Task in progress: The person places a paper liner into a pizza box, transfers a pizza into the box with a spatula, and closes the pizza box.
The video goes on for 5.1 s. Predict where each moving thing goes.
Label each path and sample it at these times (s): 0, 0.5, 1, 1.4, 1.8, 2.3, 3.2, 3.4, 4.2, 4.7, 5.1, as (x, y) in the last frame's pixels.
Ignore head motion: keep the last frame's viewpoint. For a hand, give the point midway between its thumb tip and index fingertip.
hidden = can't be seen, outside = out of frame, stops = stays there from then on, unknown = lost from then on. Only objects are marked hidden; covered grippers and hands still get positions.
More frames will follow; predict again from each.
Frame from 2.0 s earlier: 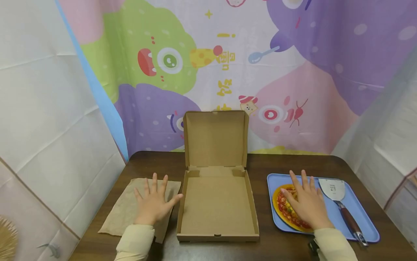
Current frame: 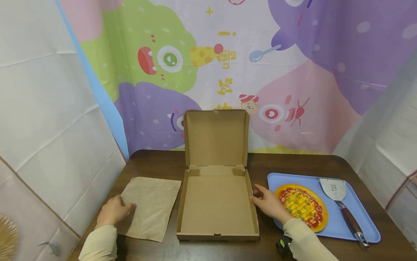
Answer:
brown paper liner: (146, 207) (146, 207) (146, 206) (145, 205) (145, 205) (146, 202) (142, 193) (141, 191) (157, 183) (177, 187) (188, 189)
left hand: (130, 197) (127, 201) (124, 201) (121, 203) (120, 200) (119, 196) (114, 192) (113, 190) (131, 184) (150, 185) (160, 186)

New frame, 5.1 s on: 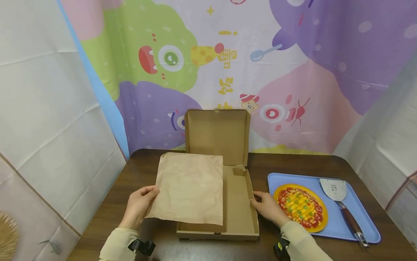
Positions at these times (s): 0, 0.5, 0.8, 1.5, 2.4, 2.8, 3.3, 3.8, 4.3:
brown paper liner: (189, 188) (202, 192) (208, 194) (214, 197) (219, 201) (220, 203) stops
left hand: (160, 185) (174, 188) (179, 189) (187, 190) (189, 194) (190, 195) (190, 199) stops

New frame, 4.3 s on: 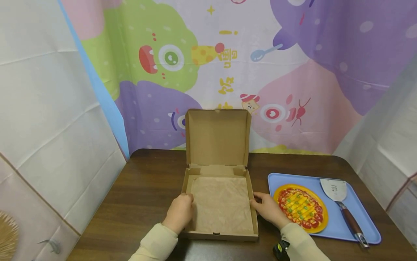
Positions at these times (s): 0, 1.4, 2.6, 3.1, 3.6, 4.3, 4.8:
left hand: (190, 201) (214, 186) (276, 210) (281, 211) (279, 213) (271, 208) (270, 209)
right hand: (246, 195) (258, 183) (332, 189) (335, 197) (335, 204) (337, 209) (340, 212)

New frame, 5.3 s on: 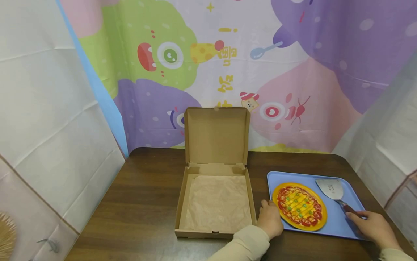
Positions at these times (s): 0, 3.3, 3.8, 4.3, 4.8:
metal spatula with wooden handle: (345, 206) hidden hidden (346, 226) (337, 221)

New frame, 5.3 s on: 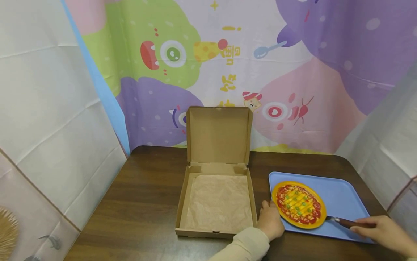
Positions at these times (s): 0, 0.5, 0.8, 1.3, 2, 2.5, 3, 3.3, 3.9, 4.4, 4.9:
round toy pizza: (299, 204) (298, 202) (298, 202) (298, 202) (298, 202) (299, 202) (301, 196) (302, 194) (304, 188) (300, 181) (292, 175)
metal spatula with wooden handle: (334, 219) (330, 216) (329, 216) (329, 216) (328, 217) (329, 218) (330, 214) (332, 211) (335, 207) (331, 200) (323, 194)
left hand: (271, 208) (271, 208) (271, 209) (271, 209) (271, 209) (270, 210) (270, 209) (270, 210) (274, 212) (277, 200) (243, 178)
right hand: (343, 221) (334, 218) (334, 217) (334, 218) (333, 219) (333, 220) (335, 217) (337, 214) (341, 210) (336, 204) (328, 197)

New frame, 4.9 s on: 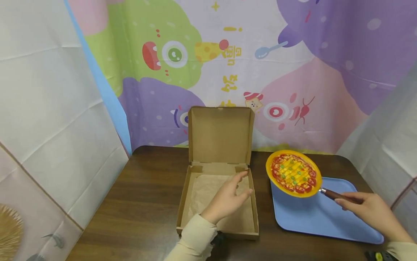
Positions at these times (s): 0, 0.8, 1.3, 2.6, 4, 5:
round toy pizza: (293, 173) (270, 170) (254, 173) (224, 186) (215, 200) (215, 201)
metal spatula with wooden handle: (324, 191) (300, 184) (284, 185) (253, 193) (243, 202) (242, 203)
left hand: (246, 177) (183, 174) (180, 184) (184, 189) unknown
right hand: (328, 195) (303, 187) (287, 186) (258, 193) (248, 202) (247, 202)

